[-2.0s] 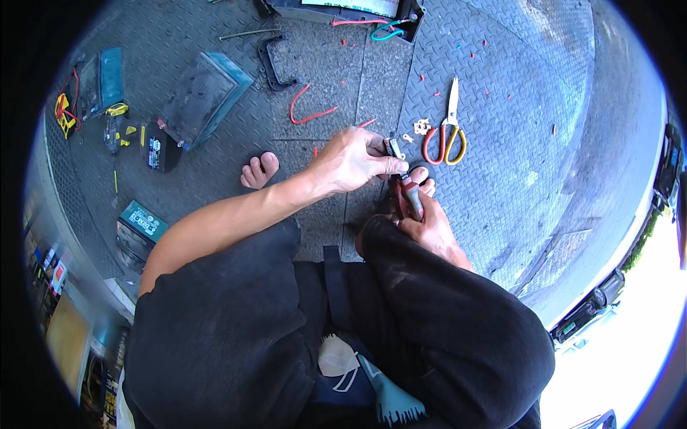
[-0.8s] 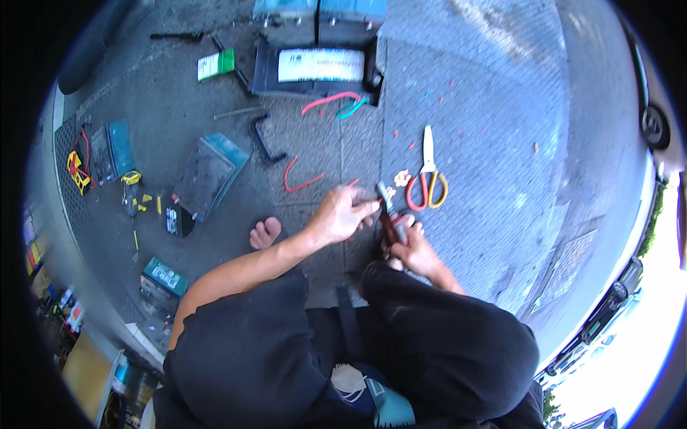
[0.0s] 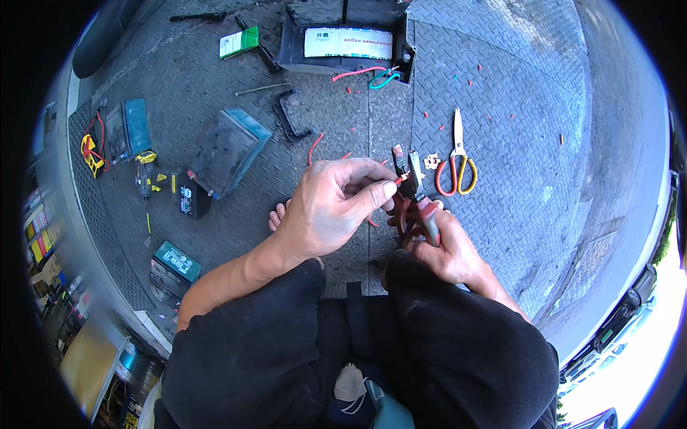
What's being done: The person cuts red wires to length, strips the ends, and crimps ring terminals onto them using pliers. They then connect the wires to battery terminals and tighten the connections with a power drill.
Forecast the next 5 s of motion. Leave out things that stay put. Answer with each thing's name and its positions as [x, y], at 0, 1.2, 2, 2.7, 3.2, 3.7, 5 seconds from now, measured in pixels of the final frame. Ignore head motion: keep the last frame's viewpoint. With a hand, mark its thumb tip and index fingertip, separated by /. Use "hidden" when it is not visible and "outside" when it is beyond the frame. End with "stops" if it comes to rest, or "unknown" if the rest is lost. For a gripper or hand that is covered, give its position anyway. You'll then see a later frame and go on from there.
red-handled pliers: [416, 204] [420, 220] [423, 215] [398, 184] [398, 187] [414, 179] [386, 184]
red wire with ring terminals: [316, 148] [348, 185] [346, 185] [333, 148] [313, 198] [350, 142] [350, 142]
left hand: [389, 186]/[391, 186] [417, 199]/[416, 199] [418, 192]/[418, 192] [324, 162]/[336, 154] [296, 133]/[309, 130] [317, 142]/[320, 135] [280, 2]/[286, 7]
right hand: [415, 247]/[399, 213] [421, 246]/[419, 229] [422, 240]/[420, 223] [408, 216]/[408, 203] [402, 208]/[404, 203] [413, 200]/[413, 197] [392, 3]/[372, 8]

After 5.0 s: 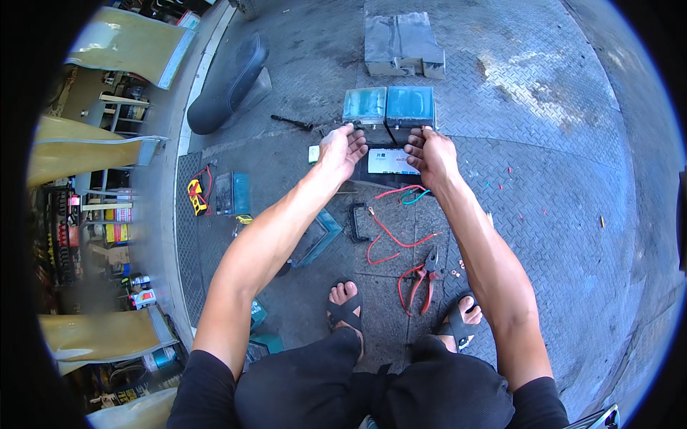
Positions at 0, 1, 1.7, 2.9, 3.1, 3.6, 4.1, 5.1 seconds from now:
red wire with ring terminals: [399, 242] [399, 242] [399, 242] [399, 241] [396, 237] [366, 148] [354, 154] [356, 156]
left hand: [349, 126]/[353, 129] [351, 130]/[363, 133] [333, 161]/[334, 161] [376, 226]/[377, 226] [363, 207]/[367, 213] [372, 127]/[385, 124] [420, 155]/[420, 153] [415, 143]/[411, 145]
right hand: [426, 126]/[413, 131] [431, 129]/[423, 132] [436, 133]/[436, 137] [443, 235]/[449, 236] [445, 225]/[452, 227] [411, 126]/[421, 129] [426, 144]/[433, 147] [432, 133]/[435, 138]

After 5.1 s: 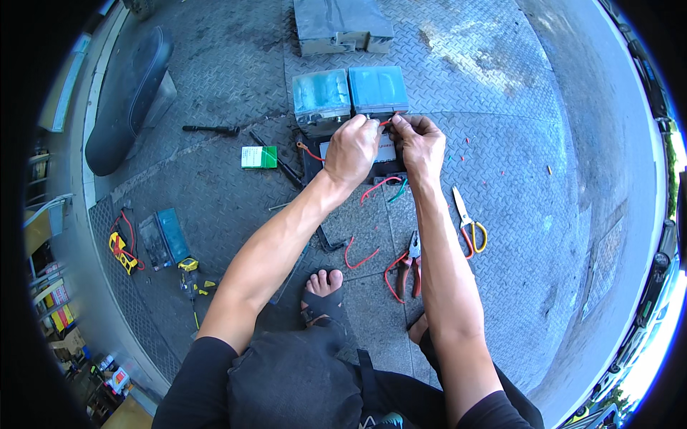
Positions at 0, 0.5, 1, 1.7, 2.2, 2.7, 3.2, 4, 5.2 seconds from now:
red wire with ring terminals: [319, 159] [319, 157] [371, 119] [343, 143] [349, 144] [369, 137] [373, 129] [367, 127] [366, 125]
left hand: [379, 130]/[374, 132] [379, 126]/[370, 125] [372, 125]/[359, 131] [292, 143]/[289, 144] [276, 144]/[279, 146] [283, 150]/[283, 147] [293, 149]/[294, 145] [309, 140]/[306, 135] [316, 129]/[310, 128]
right hand: [396, 116]/[397, 121] [395, 116]/[395, 120] [400, 112]/[391, 122] [405, 115]/[396, 116] [403, 116]/[397, 114] [337, 154]/[338, 154] [336, 150]/[337, 153] [320, 143]/[333, 142] [327, 135]/[334, 137]

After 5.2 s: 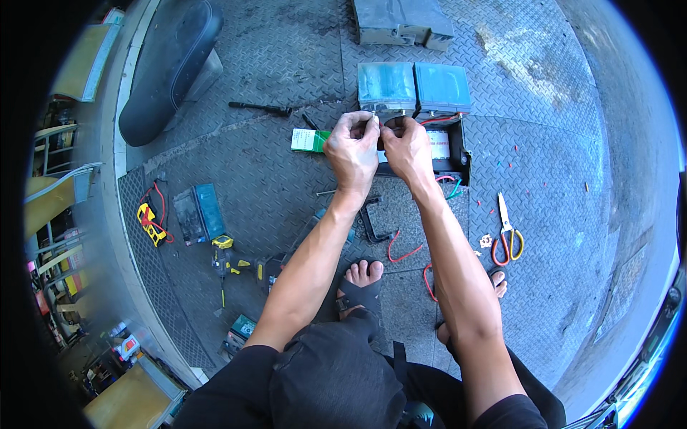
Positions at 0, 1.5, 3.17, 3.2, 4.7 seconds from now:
red wire with ring terminals: [429, 121] [416, 127] [414, 132] [415, 132] [408, 125]
left hand: [376, 119]/[369, 117] [352, 91]/[370, 67] [346, 108]/[369, 68] [346, 109]/[369, 68] [380, 121]/[356, 74]
right hand: [385, 127]/[391, 129] [377, 111]/[365, 113] [371, 110]/[362, 112] [370, 110]/[362, 113] [424, 122]/[415, 123]

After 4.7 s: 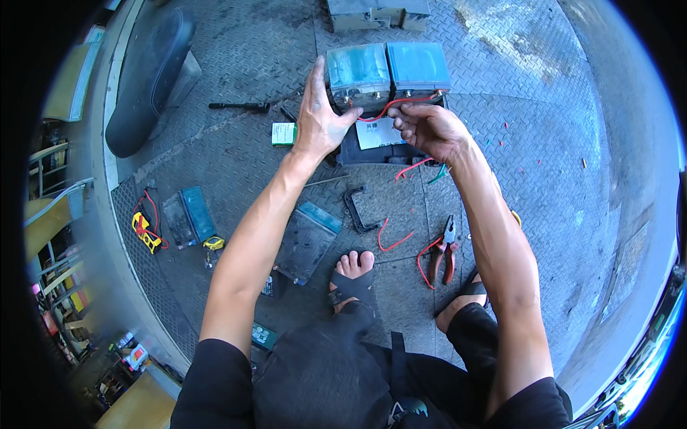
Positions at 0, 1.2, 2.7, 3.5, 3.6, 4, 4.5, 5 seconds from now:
yellow and black cordless drill: [218, 253] [218, 253] [218, 253] [218, 253] [218, 253] [242, 258] [240, 226] [468, 254]
long black screwdriver bit extension: [317, 141] [317, 141] [317, 141] [317, 141] [317, 141] [317, 141] [317, 141] [318, 156]
left hand: [357, 107]/[327, 62] [336, 106]/[334, 109] [299, 141]/[307, 140] [223, 276]/[233, 270] [226, 274]/[233, 268] [228, 287]/[239, 287] [209, 193]/[219, 209] [312, 139]/[312, 151]
right hand: [405, 104]/[395, 106] [412, 106]/[403, 109] [465, 196]/[484, 203] [288, 236]/[298, 225] [265, 250]/[270, 235] [238, 263]/[239, 249] [246, 236]/[248, 222] [436, 258]/[446, 231]

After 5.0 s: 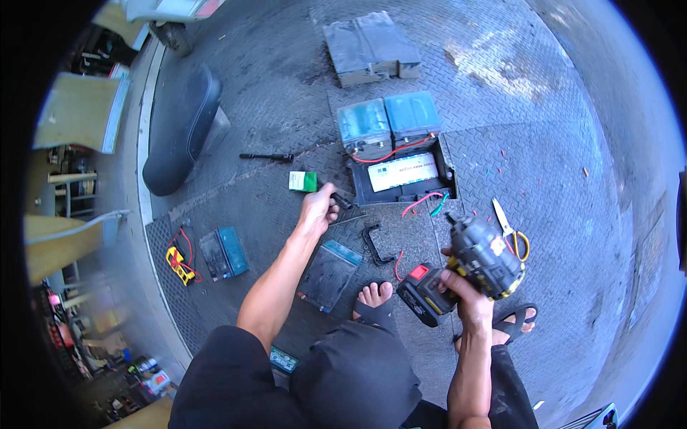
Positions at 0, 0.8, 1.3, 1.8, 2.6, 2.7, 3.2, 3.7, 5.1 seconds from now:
yellow and black cordless drill: [464, 268] [420, 290] [440, 286] [440, 275] [432, 273] [432, 273] [432, 273] [431, 273] [441, 285]
long black screwdriver bit extension: [338, 199] [367, 199] [442, 199] [445, 190] [442, 191] [442, 191] [443, 191] [443, 190] [462, 201]
left hand: [333, 185]/[333, 195] [370, 200]/[370, 217] [417, 174]/[406, 159] [418, 142]/[433, 101] [435, 142]/[430, 99] [435, 140]/[429, 98] [434, 140]/[429, 99] [434, 139]/[429, 98] [375, 164]/[373, 111]
right hand: [442, 278]/[449, 254] [391, 299]/[399, 273] [422, 290]/[427, 271] [428, 275]/[429, 260] [423, 273]/[423, 259] [424, 272]/[423, 258] [424, 272]/[423, 258] [423, 270]/[422, 259] [433, 287]/[435, 267]

